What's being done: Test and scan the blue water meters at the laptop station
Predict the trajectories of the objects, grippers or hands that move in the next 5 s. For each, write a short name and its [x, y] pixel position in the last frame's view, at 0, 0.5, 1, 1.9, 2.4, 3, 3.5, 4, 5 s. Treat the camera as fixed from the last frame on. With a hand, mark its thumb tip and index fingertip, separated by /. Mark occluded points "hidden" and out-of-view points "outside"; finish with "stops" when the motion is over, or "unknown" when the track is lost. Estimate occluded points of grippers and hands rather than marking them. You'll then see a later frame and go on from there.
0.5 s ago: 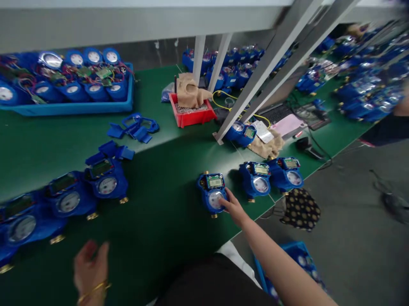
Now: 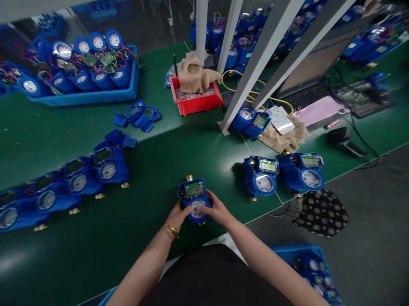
blue water meter: [194, 201] [196, 203] [192, 219] [171, 204] [145, 161] [140, 155] stops
blue water meter: [263, 177] [263, 177] [263, 177] [263, 177] [259, 175] [241, 186] [210, 216] [200, 218] [174, 152]
left hand: [194, 205]/[191, 196] [202, 222]/[190, 197] [196, 237]/[178, 198] [173, 210]/[168, 206] [149, 164]/[143, 167] [196, 187]/[185, 181] [212, 244]/[194, 197] [204, 249]/[187, 202] [184, 162]/[167, 153]
right hand: [200, 208]/[202, 190] [205, 225]/[201, 195] [199, 233]/[196, 197] [194, 202]/[199, 182] [265, 177]/[263, 175] [243, 187]/[237, 181] [220, 239]/[208, 191] [212, 245]/[201, 192] [196, 160]/[200, 148]

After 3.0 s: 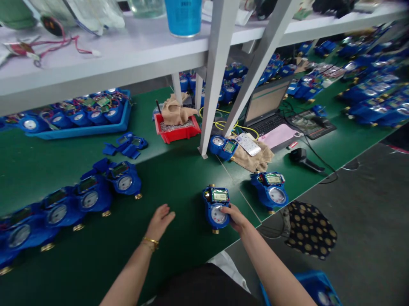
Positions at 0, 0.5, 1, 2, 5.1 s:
blue water meter: [218, 208] [180, 240] [168, 243] [157, 179] [117, 190]
blue water meter: [271, 190] [271, 190] [271, 190] [271, 190] outside
left hand: [176, 212]/[167, 207] [179, 270]/[169, 222] [168, 274]/[160, 228] [166, 188]/[150, 180] outside
right hand: [220, 210]/[216, 203] [188, 264]/[181, 216] [180, 271]/[173, 217] [175, 186]/[180, 174] unknown

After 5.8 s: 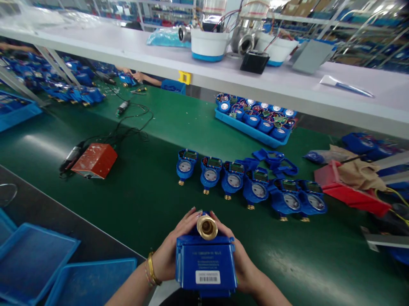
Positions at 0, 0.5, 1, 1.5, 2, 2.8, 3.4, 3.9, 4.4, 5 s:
blue water meter: [206, 263] [206, 257] [205, 244] [213, 240] [219, 235] [221, 236] [215, 244] [223, 248] [261, 282] [234, 243]
left hand: [198, 250]/[200, 218] [201, 254]/[201, 213] [203, 258]/[200, 211] [213, 254]/[211, 235] [223, 246]/[216, 236] [216, 238]/[216, 237] [206, 239]/[201, 230] [215, 271]/[208, 229] outside/[246, 255] [232, 247]/[221, 235]
right hand: [209, 265]/[208, 222] [209, 260]/[209, 218] [209, 259]/[210, 213] [217, 246]/[212, 231] [216, 257]/[226, 226] [217, 255]/[229, 230] [227, 231]/[220, 228] [252, 269]/[234, 227] [304, 296]/[281, 244] [229, 258]/[244, 231]

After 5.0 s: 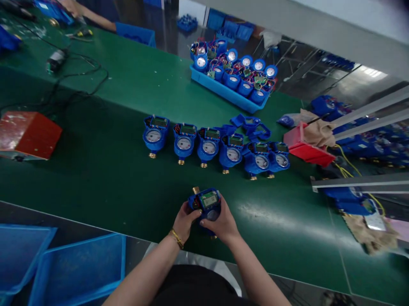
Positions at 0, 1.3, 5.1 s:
blue water meter: [207, 207] [221, 209] hidden
left hand: [203, 211]/[195, 203] [211, 210]/[203, 197] unknown
right hand: [201, 221]/[217, 195] [233, 214]/[222, 201] [363, 181]/[347, 177]

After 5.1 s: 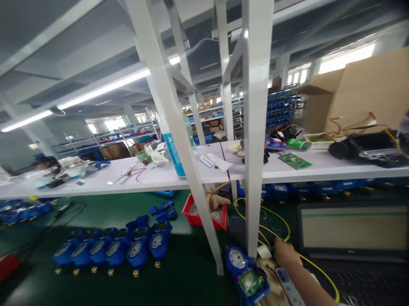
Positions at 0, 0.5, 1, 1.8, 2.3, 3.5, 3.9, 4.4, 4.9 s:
yellow cable: [281, 234] hidden hidden [277, 294] [275, 296] [274, 301] [274, 304] outside [268, 302]

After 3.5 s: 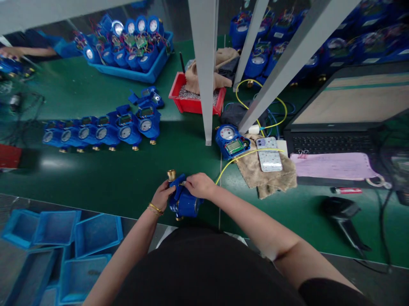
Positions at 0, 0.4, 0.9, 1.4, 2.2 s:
blue water meter: [184, 199] [184, 200] [185, 200] [186, 203] [187, 207]

